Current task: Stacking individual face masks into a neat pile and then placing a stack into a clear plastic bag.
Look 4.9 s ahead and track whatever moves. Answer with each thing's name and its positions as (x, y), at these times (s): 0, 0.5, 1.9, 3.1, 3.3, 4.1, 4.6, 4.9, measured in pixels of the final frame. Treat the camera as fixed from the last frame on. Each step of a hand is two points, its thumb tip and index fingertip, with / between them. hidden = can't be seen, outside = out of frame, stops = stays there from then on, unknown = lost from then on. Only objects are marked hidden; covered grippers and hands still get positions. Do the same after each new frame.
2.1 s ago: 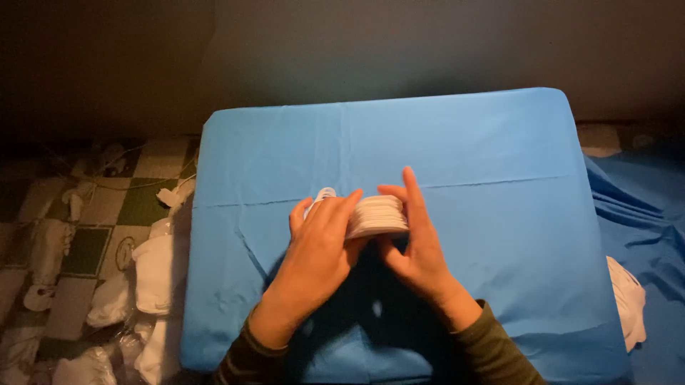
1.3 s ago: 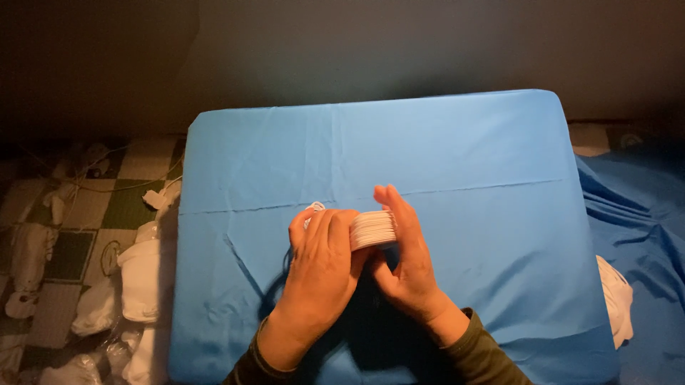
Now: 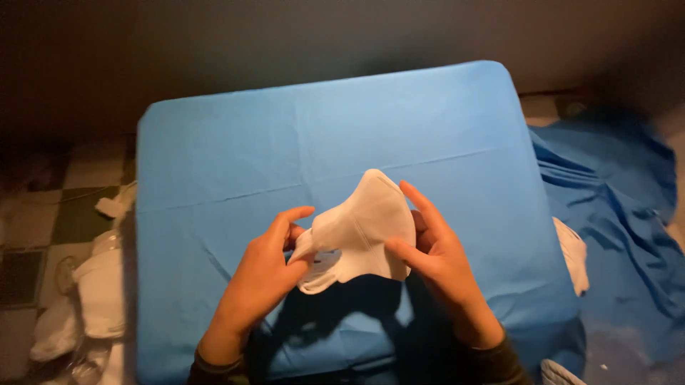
squared stack of white face masks: (362, 233) (352, 236) (367, 237) (367, 237) (367, 237) (333, 266) (323, 249) (320, 248)
clear plastic bag: hidden (673, 364) outside (287, 178) (287, 178) (301, 174) (291, 169) (296, 171)
left hand: (303, 262)/(312, 215) (310, 259)/(303, 213) (301, 229)/(295, 201) (265, 190)/(201, 150) (297, 209)/(278, 163) (307, 207)/(312, 197) (286, 197)/(293, 184) (310, 211)/(316, 205)
right hand: (390, 243)/(402, 186) (547, 264)/(574, 241) outside (399, 212)/(429, 169) (401, 241)/(435, 193) (356, 258)/(354, 211) (351, 242)/(330, 218) (343, 237)/(327, 221)

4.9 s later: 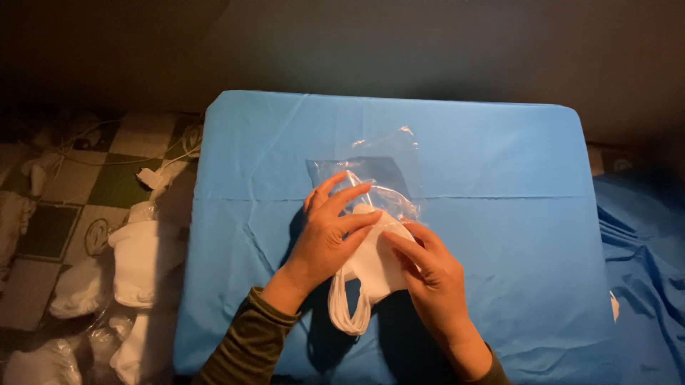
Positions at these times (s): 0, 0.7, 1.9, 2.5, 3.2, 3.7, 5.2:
squared stack of white face masks: (372, 260) (364, 246) (368, 216) (382, 206) (387, 178) (371, 163) (370, 179)
clear plastic bag: (366, 180) (368, 174) (379, 172) (384, 165) (378, 170) (368, 166) (364, 183)
left hand: (371, 222)/(380, 217) (365, 228)/(349, 191) (340, 207)/(350, 195) (344, 215)/(348, 183) (363, 232)/(363, 197) (364, 236)/(344, 176) (340, 225)/(348, 184)
right hand: (399, 253)/(387, 235) (389, 260)/(390, 224) (404, 224)/(373, 200) (401, 214)/(361, 187) (388, 196)/(359, 161) (380, 188)/(370, 154) (368, 262)/(364, 236)

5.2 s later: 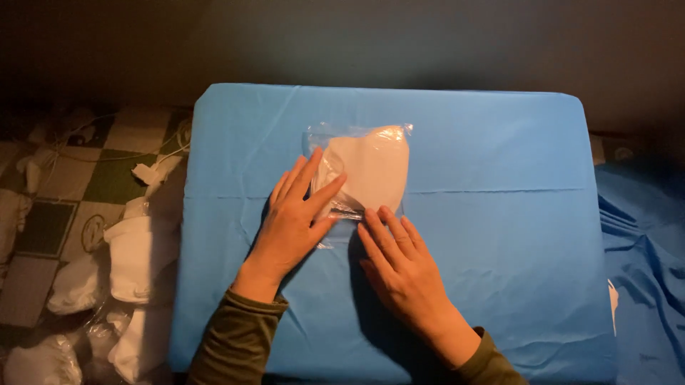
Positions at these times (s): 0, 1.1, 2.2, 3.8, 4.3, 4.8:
left hand: (336, 218)/(344, 176) (329, 198)/(324, 205) (345, 213)/(317, 182) unknown
right hand: (364, 255)/(360, 229) (391, 229)/(381, 226) (396, 209)/(409, 197) outside (586, 341)/(610, 355) (566, 322)/(613, 332)

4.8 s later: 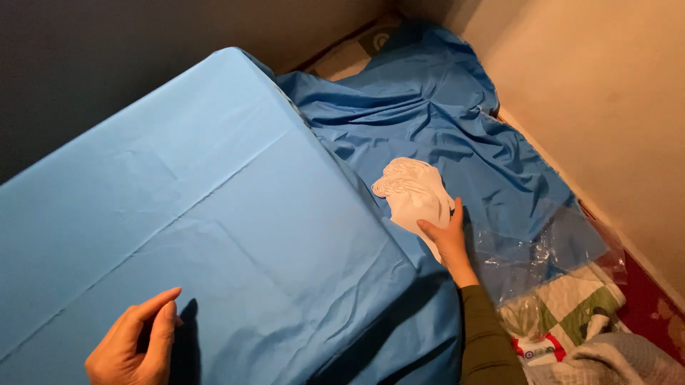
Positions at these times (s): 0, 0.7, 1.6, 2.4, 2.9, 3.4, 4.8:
loose stack of white face masks: (432, 248) (432, 250) (467, 257) (244, 223) stops
fanned stack of white face masks: (414, 192) (414, 192) (414, 192) (414, 192) (414, 192) (409, 199) (411, 177)
left hand: (167, 305)/(176, 290) (171, 304)/(173, 286) (189, 308)/(190, 284) (196, 316)/(194, 291) (196, 317)/(194, 294) (189, 314)/(193, 292) (197, 312)/(200, 294)
right hand: (420, 222)/(460, 199) (424, 257)/(450, 228) (466, 258)/(518, 211) (270, 169)/(246, 83) (443, 231)/(468, 227) (415, 224)/(443, 208) (421, 186)/(448, 168)

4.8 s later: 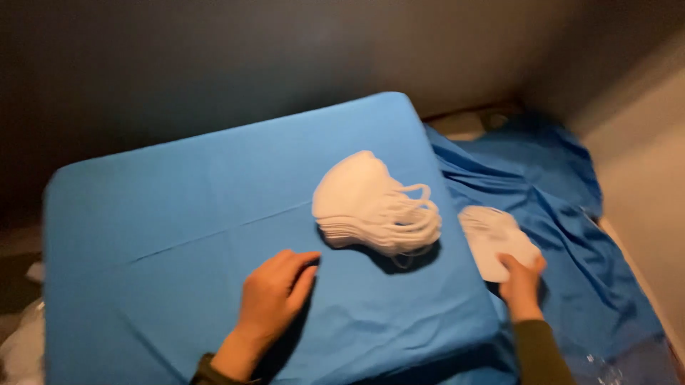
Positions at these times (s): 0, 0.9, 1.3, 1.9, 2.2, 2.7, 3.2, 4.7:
fanned stack of white face masks: (497, 242) (362, 153) (362, 153) (362, 153) (362, 153) (364, 160) (371, 155) (342, 195)
left hand: (313, 270)/(318, 257) (314, 272)/(319, 262) (319, 266)/(327, 256) (292, 265)/(298, 255) (305, 281)/(310, 270) (237, 303)/(235, 273) (219, 256)/(223, 239) (228, 257)/(224, 233)
right hand: (501, 254)/(533, 249) (433, 135)/(451, 107) (465, 256)/(462, 241) (442, 274)/(431, 253) (492, 233)/(488, 222) (429, 186)/(409, 153) (404, 132)/(432, 123) (421, 219)/(426, 208)

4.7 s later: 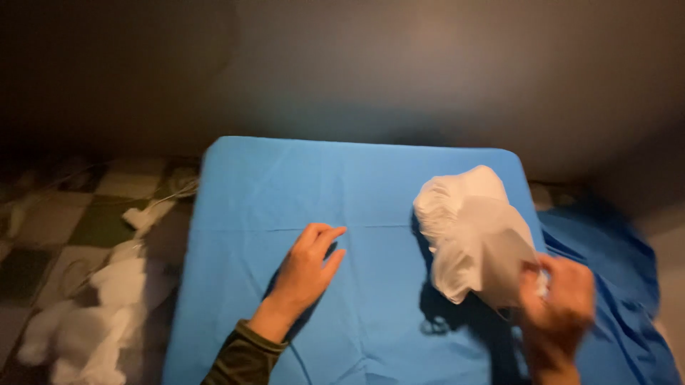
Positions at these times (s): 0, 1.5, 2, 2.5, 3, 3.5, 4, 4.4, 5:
single white face mask: (505, 262) (352, 254) stops
single white face mask: hidden (498, 250) (498, 250) (498, 251) (498, 259) (359, 255) (353, 251) stops
left hand: (340, 251)/(343, 229) (310, 255)/(312, 234) (318, 238)/(318, 221) (323, 239)/(330, 229) (338, 251)/(342, 234) (331, 256)/(331, 222) (311, 251)/(315, 234) (301, 255)/(314, 238) (316, 243)/(319, 224)
right hand: (532, 267)/(541, 258) (384, 264)/(373, 243) (530, 274)/(561, 249) (510, 268)/(530, 247) (530, 275)/(530, 271) (391, 271)/(399, 234) (383, 260)/(374, 245) (386, 261)/(370, 251) (499, 265)/(530, 240)

